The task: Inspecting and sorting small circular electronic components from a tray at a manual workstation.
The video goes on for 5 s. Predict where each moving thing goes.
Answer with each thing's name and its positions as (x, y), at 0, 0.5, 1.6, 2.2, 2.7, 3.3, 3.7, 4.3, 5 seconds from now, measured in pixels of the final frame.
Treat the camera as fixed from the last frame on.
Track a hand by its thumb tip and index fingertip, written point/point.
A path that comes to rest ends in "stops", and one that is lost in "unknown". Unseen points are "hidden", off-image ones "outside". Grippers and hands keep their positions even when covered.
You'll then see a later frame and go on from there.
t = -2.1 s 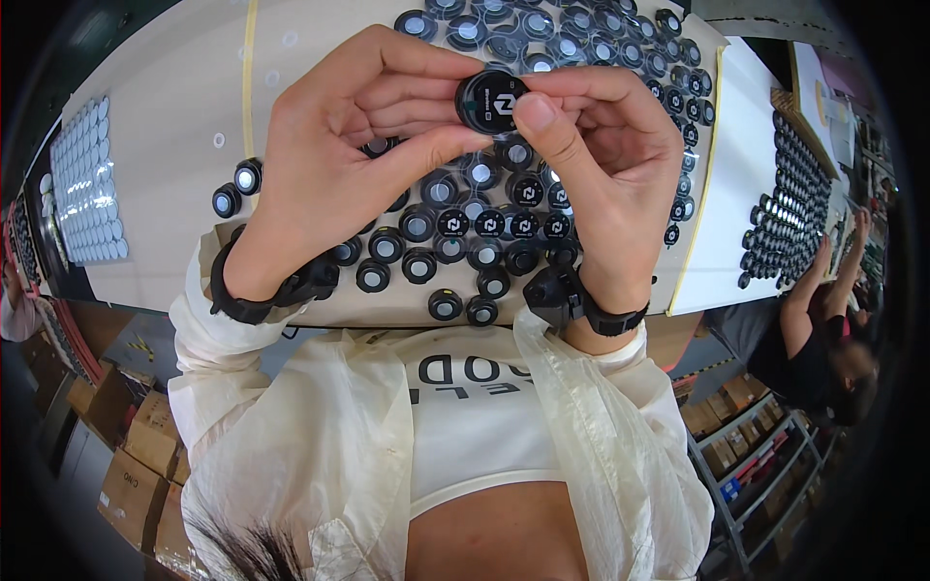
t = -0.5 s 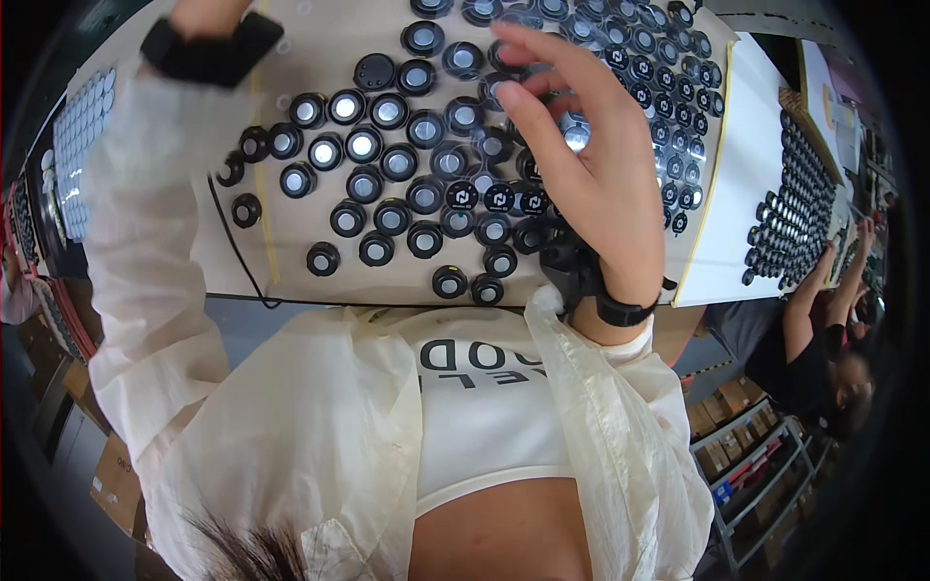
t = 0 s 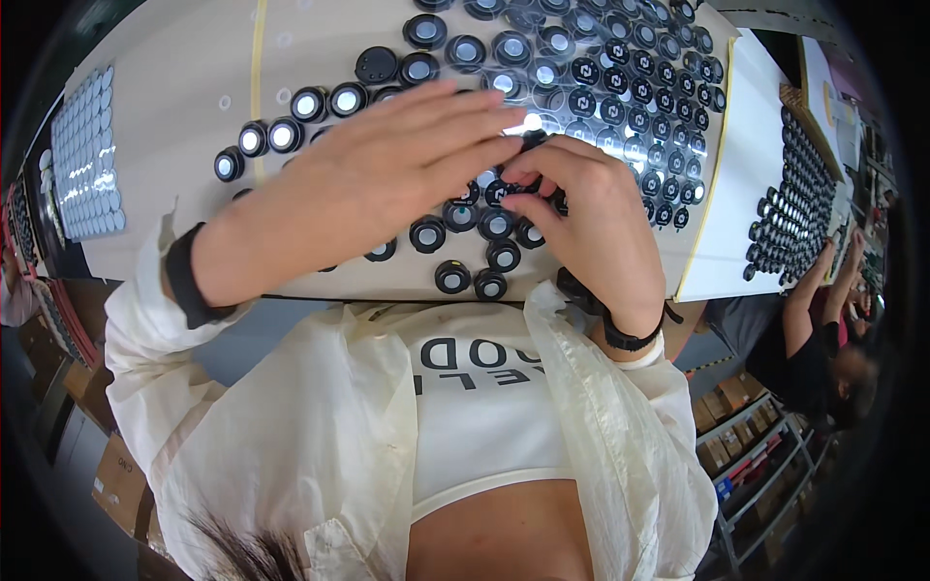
round black plastic component: (452, 277) (452, 277) (458, 84) (493, 65) (497, 64) outside hidden hidden hidden
round black logo sticker: (498, 193) hidden (527, 115) (508, 56) (508, 58) outside hidden hidden hidden
left hand: (443, 177)/(499, 132) (444, 173)/(506, 126) (450, 128)/(487, 55) (473, 108)/(490, 24) (474, 105)/(493, 20) outside outside (460, 304)/(488, 289) (443, 116)/(465, 72)
right hand: (517, 202)/(521, 182) (521, 208)/(521, 194) (538, 150)/(550, 81) (527, 85)/(532, 51) (522, 76)/(529, 46) (494, 75)/outside (542, 82)/(546, 18) (551, 101)/(537, 69) (481, 193)/(481, 174)

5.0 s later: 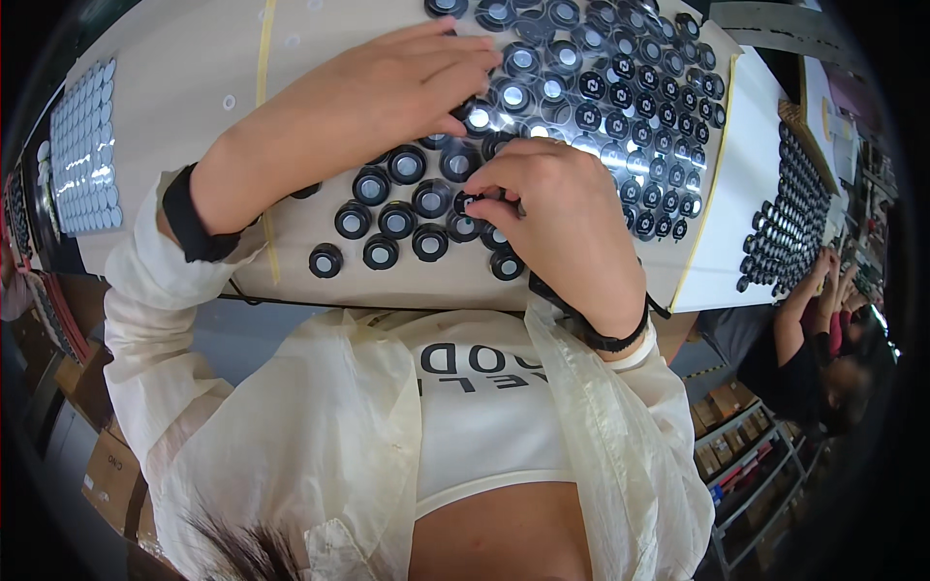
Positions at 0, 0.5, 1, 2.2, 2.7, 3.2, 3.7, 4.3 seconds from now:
round black plastic component: hidden hidden (493, 78) (540, 57) (543, 61) (537, 59) hidden hidden
round black logo sticker: (468, 203) (489, 203) (529, 204) (558, 61) (546, 65) (535, 60) hidden hidden
clear sheet of logo stickers: (581, 116) (577, 111) (603, 127) stops
left hand: (449, 126)/(474, 83) (451, 120)/(486, 77) (466, 101)/(510, 62) (492, 96)/(512, 21) (493, 97)/(512, 24) (499, 93)/(514, 30) outside (369, 266)/(428, 261)
right hand: (484, 204)/(484, 185) (487, 197)/(497, 189) (550, 215)/(575, 195) (568, 86)/(569, 47) (564, 81)/(563, 47) (544, 75)/(551, 61) (562, 118)/(586, 40) (592, 246)/(614, 145)

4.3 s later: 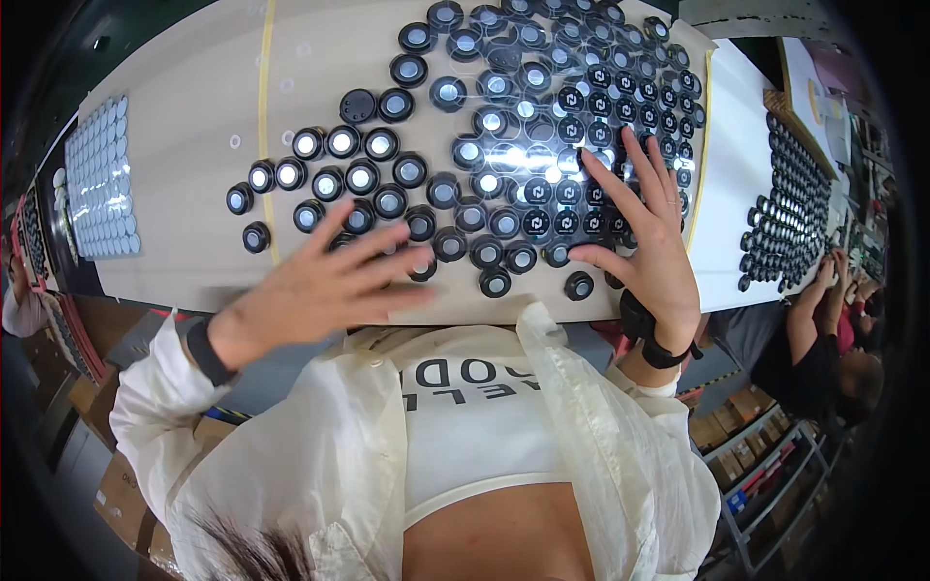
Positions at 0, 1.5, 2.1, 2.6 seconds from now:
clear sheet of logo stickers: (570, 145) (568, 108) (557, 106) (562, 112)
left hand: (369, 288)/(423, 281) (480, 175)/(528, 118) (481, 178)/(523, 123) (487, 172)/(536, 118)
right hand: (579, 258)/(589, 159) (528, 170)/(532, 160) (535, 162)/(534, 154) (548, 175)/(548, 141)

